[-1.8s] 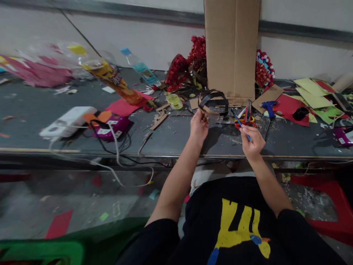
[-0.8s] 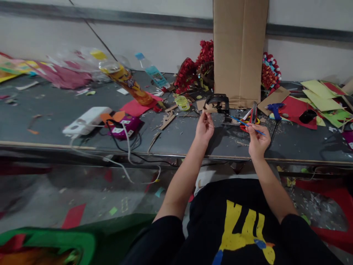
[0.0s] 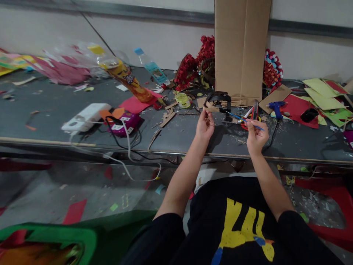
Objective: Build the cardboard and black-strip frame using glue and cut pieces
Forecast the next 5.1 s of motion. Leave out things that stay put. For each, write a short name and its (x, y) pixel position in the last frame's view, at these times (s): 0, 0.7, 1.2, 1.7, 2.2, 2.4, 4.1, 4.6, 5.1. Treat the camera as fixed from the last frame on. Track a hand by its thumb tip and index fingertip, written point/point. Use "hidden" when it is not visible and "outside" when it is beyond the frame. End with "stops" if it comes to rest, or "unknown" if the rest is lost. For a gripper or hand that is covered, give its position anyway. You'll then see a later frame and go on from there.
cardboard and black-strip frame: (218, 102) (217, 102) (216, 101) (218, 102) (223, 102) (225, 103) (240, 97) (239, 100) hidden
thin blue paintbrush: (247, 121) (245, 124) (252, 126) (256, 128) (266, 122) (264, 118) (286, 121) (286, 123) (334, 115)
left hand: (203, 111)/(205, 106) (202, 111)/(203, 108) (201, 111)/(202, 109) (202, 110)/(204, 108) (209, 107)/(210, 109) (213, 107)/(213, 111) (227, 86)/(226, 90) (227, 91)/(226, 94) unknown
right hand: (248, 124)/(250, 124) (247, 126)/(248, 126) (255, 127)/(256, 128) (258, 128)/(260, 129) (269, 123)/(270, 125) (266, 117)/(268, 118) (287, 121)/(284, 122) (290, 122)/(287, 123) (334, 111)/(331, 112)

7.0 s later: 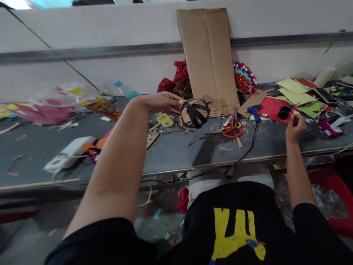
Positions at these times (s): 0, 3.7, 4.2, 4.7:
cardboard and black-strip frame: (195, 113) (198, 120) stops
left hand: (182, 104)/(186, 104) (168, 165)/(173, 160) (172, 167)/(176, 161) (194, 144)/(191, 141)

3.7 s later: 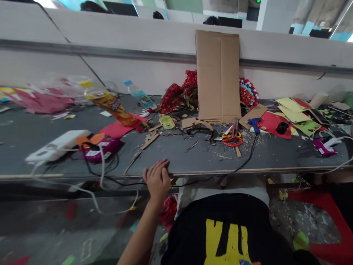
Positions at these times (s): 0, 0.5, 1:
left hand: (163, 169)/(168, 165) (166, 171)/(171, 166) (192, 150)/(190, 147)

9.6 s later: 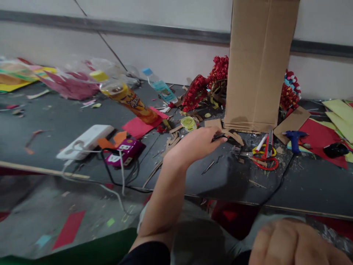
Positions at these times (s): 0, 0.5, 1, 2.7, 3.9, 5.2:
cardboard and black-strip frame: (229, 139) (228, 136) (232, 137) (234, 145) stops
left hand: (225, 138)/(220, 136) (221, 136)/(222, 131) (226, 136)/(229, 136) (227, 147)/(225, 147) (230, 141)/(232, 142) (229, 147)/(227, 147)

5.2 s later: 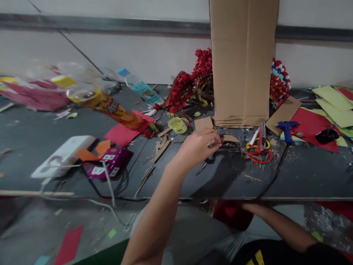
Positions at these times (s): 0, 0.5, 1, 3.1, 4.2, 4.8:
cardboard and black-strip frame: (228, 142) (223, 147) stops
small rectangular cardboard piece: (204, 124) (204, 124) (204, 124) hidden (212, 130) (214, 133)
left hand: (220, 144)/(219, 145) (212, 162)/(204, 141) (208, 154)/(201, 142) unknown

